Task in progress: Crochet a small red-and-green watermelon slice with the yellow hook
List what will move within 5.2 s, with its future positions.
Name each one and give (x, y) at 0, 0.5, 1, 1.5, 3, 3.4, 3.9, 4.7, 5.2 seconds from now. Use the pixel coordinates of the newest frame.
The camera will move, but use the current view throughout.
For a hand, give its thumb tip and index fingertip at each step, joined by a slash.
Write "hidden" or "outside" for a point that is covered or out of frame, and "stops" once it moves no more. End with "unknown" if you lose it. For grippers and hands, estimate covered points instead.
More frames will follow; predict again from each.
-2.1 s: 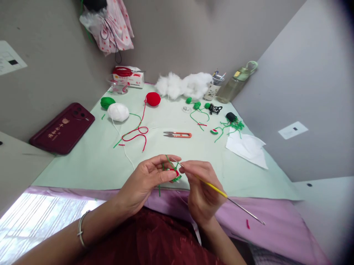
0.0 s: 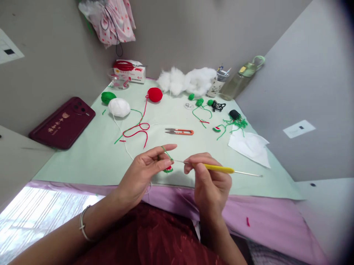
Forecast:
yellow crochet hook: (218, 169) (217, 167) (184, 197) (212, 167) (214, 184) (214, 179) (223, 176) (216, 169) (215, 181)
crocheted watermelon slice: (168, 168) (171, 174) (172, 175) (177, 169) (177, 173) (176, 173) (172, 170) (180, 170) (182, 169)
left hand: (176, 159)/(176, 147) (178, 164)/(177, 144) (180, 162)/(172, 143) (170, 148)/(170, 139) (180, 163)/(167, 134) (179, 161)/(164, 133) (177, 162)/(162, 133) (178, 164)/(170, 162) (182, 163)/(183, 150)
right hand: (195, 163)/(185, 162) (196, 162)/(188, 162) (178, 172)/(171, 163) (189, 161)/(185, 158) (187, 169)/(183, 164) (189, 168)/(183, 164) (200, 167)/(193, 164) (195, 162)/(189, 161) (190, 167)/(184, 163)

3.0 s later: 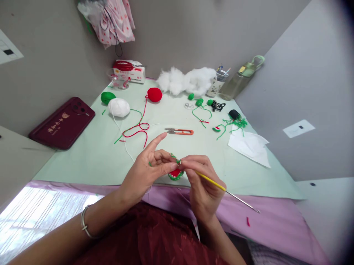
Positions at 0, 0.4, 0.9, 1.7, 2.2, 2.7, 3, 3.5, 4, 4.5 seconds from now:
yellow crochet hook: (213, 183) (213, 178) (222, 175) (216, 168) (214, 180) (204, 193) (198, 196) (199, 188) (216, 188) (216, 192)
left hand: (180, 162)/(166, 133) (178, 161)/(163, 133) (176, 161)/(162, 132) (177, 164)/(170, 161) (181, 163)/(182, 150) (183, 160)/(183, 149) (181, 160)/(180, 146) (180, 160)/(179, 148) (179, 159)/(180, 154) (175, 152)/(180, 157)
right hand: (186, 168)/(182, 164) (188, 167)/(182, 163) (199, 166)/(192, 164) (194, 161)/(189, 160) (189, 166)/(183, 162) (183, 169)/(180, 162) (179, 170)/(174, 164) (182, 168)/(177, 160) (194, 172)/(190, 164) (192, 174)/(185, 168)

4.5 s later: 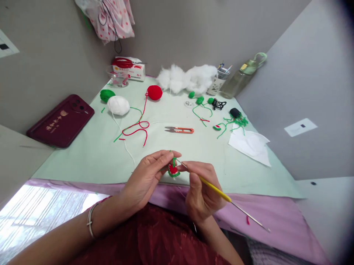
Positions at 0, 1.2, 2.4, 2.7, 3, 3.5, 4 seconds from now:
yellow crochet hook: (217, 191) (220, 187) (214, 194) (213, 194) (213, 194) (210, 199) (206, 197)
left hand: (175, 151)/(181, 155) (173, 155)/(179, 147) (173, 153)/(177, 154) (172, 154)/(176, 155) (173, 154)/(177, 155) (176, 156)/(178, 154) (181, 158)/(180, 143)
right hand: (192, 173)/(186, 166) (195, 171)/(188, 165) (188, 174)/(184, 166) (188, 174)/(183, 166) (188, 173)/(183, 167) (185, 174)/(181, 167) (184, 170)/(184, 166)

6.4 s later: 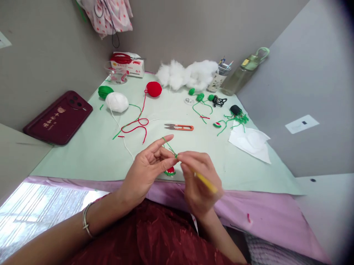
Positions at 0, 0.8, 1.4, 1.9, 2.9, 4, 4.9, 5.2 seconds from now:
yellow crochet hook: (205, 181) (216, 160) (198, 150) (196, 146) (212, 139) (256, 116) (182, 148) (185, 148)
crocheted watermelon slice: (170, 171) (166, 171) (165, 168) (162, 162) (163, 163) (210, 143) (218, 123) (218, 123)
red yarn strand: (137, 124) (137, 124) (137, 124) (137, 124) (137, 124) (137, 124) (141, 136) (149, 132)
left hand: (179, 157)/(175, 136) (178, 156)/(177, 145) (176, 156)/(173, 152) (170, 150)/(168, 148) (172, 153)/(173, 150) (164, 155)/(165, 153) (162, 156)/(159, 163) (148, 136)/(141, 135)
right hand: (182, 164)/(175, 159) (194, 155)/(188, 155) (176, 158)/(176, 157) (179, 154)/(178, 151) (202, 142)/(201, 152) (238, 116)/(236, 130) (169, 149)/(163, 154) (169, 148)/(168, 155)

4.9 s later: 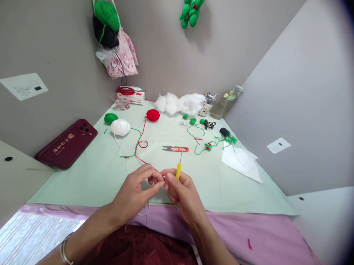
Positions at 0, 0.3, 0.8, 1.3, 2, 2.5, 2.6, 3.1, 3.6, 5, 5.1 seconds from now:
yellow crochet hook: (179, 171) (182, 170) (181, 170) (206, 175) (223, 184) (210, 177) (208, 175) (192, 179) (193, 181) (209, 187) (205, 179)
red yarn strand: (141, 158) (148, 153) (149, 153) (155, 172) (166, 172) (159, 165) (160, 166) (162, 165) (163, 168) (163, 167) (159, 166)
left hand: (161, 178)/(158, 185) (147, 159)/(142, 158) (160, 167)/(160, 172) (176, 203)/(177, 206) (176, 190)/(174, 201) (171, 171)/(171, 176) (169, 172)/(169, 178) (174, 178)/(175, 182) (172, 180)/(170, 182) (170, 179)/(165, 184) (171, 180)/(165, 185)
right hand: (168, 172)/(162, 176) (168, 171)/(167, 177) (169, 172)/(165, 175) (191, 181)/(190, 189) (197, 185)/(196, 190) (189, 180)/(189, 185) (190, 177)/(190, 183) (170, 184)/(171, 190) (170, 179)/(171, 183) (188, 180)/(182, 184) (191, 175)/(184, 180)

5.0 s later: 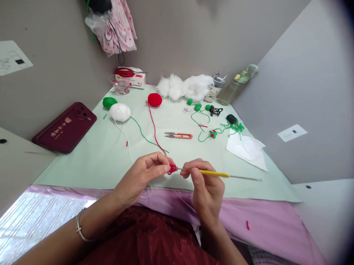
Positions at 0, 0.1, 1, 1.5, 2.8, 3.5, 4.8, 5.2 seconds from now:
yellow crochet hook: (215, 174) (211, 165) (201, 166) (211, 163) (211, 165) (217, 177) (205, 189) (221, 170)
red yarn strand: (165, 153) (161, 151) (171, 152) (185, 150) (167, 152) (167, 153) (166, 151) (170, 152)
left hand: (173, 165)/(168, 170) (173, 165)/(167, 171) (151, 120)/(164, 143) (175, 167)/(186, 141) (187, 171)/(184, 149) (183, 167)/(182, 151) (185, 168)/(175, 143) (179, 161)/(180, 148)
right hand: (192, 167)/(185, 170) (195, 161)/(187, 166) (194, 162)/(185, 169) (206, 158)/(197, 163) (202, 160)/(194, 163) (197, 167)/(190, 165) (181, 172)/(176, 165) (204, 163)/(195, 164)

